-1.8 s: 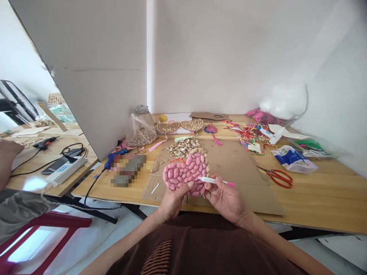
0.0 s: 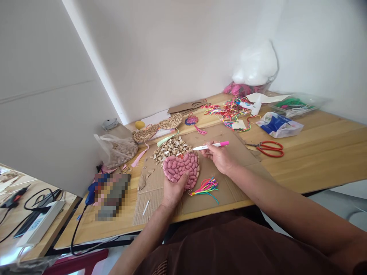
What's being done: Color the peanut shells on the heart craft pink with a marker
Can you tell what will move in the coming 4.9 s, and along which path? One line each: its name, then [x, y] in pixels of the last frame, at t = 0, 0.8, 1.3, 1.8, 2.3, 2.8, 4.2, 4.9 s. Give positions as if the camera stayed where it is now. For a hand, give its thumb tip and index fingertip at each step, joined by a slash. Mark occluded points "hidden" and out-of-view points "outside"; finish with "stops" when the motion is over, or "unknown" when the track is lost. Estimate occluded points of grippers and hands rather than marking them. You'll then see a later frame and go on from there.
right hand: [205, 142]/[206, 147] [201, 154]/[204, 157] [202, 154]/[203, 157] [202, 153]/[204, 155] [201, 154]/[203, 157] [201, 154]/[203, 156] stops

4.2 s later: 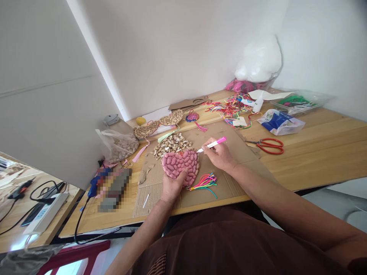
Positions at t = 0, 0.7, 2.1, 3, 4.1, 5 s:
right hand: [203, 147]/[205, 150] [203, 148]/[205, 151] [203, 148]/[205, 150] [203, 147]/[205, 150] [203, 147]/[206, 150] [201, 148]/[197, 149]

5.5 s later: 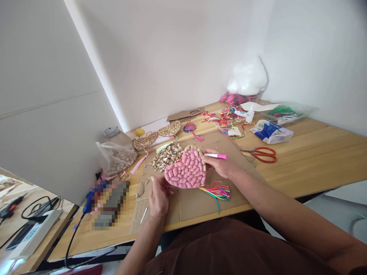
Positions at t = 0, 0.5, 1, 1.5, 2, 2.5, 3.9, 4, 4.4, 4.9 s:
pink peanut-shell heart craft with tassel: [187, 170] [193, 178] [201, 189] [200, 190] [200, 191] stops
white marker with pink cap: [215, 156] [214, 158] [217, 146] [210, 153] [207, 157] stops
left hand: [154, 175]/[169, 171] [189, 171]/[187, 161] [197, 172]/[197, 171] [195, 175]/[195, 175] stops
right hand: [200, 156]/[199, 158] [198, 160]/[197, 160] [207, 146]/[202, 150] [199, 159]/[203, 162] [198, 166]/[200, 168] [198, 165]/[201, 167] [197, 164]/[200, 167] stops

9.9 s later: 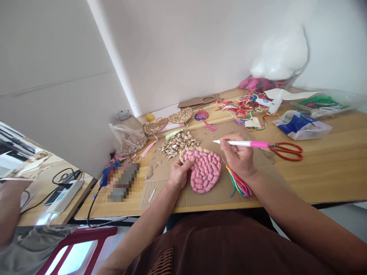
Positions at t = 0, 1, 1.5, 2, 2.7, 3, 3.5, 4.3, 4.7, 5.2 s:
pink peanut-shell heart craft with tassel: [202, 169] [196, 157] [187, 153] [188, 151] [187, 148] stops
white marker with pink cap: [241, 143] [213, 142] [197, 157] [198, 165] [194, 165] stops
left hand: [194, 158]/[191, 160] [190, 157]/[189, 152] [183, 155]/[185, 154] [185, 155]/[187, 156] [183, 154]/[186, 159] [183, 154]/[187, 159] stops
right hand: [221, 142]/[220, 142] [204, 139]/[202, 134] [190, 146]/[185, 147] [187, 161]/[188, 160] [185, 162]/[184, 161] stops

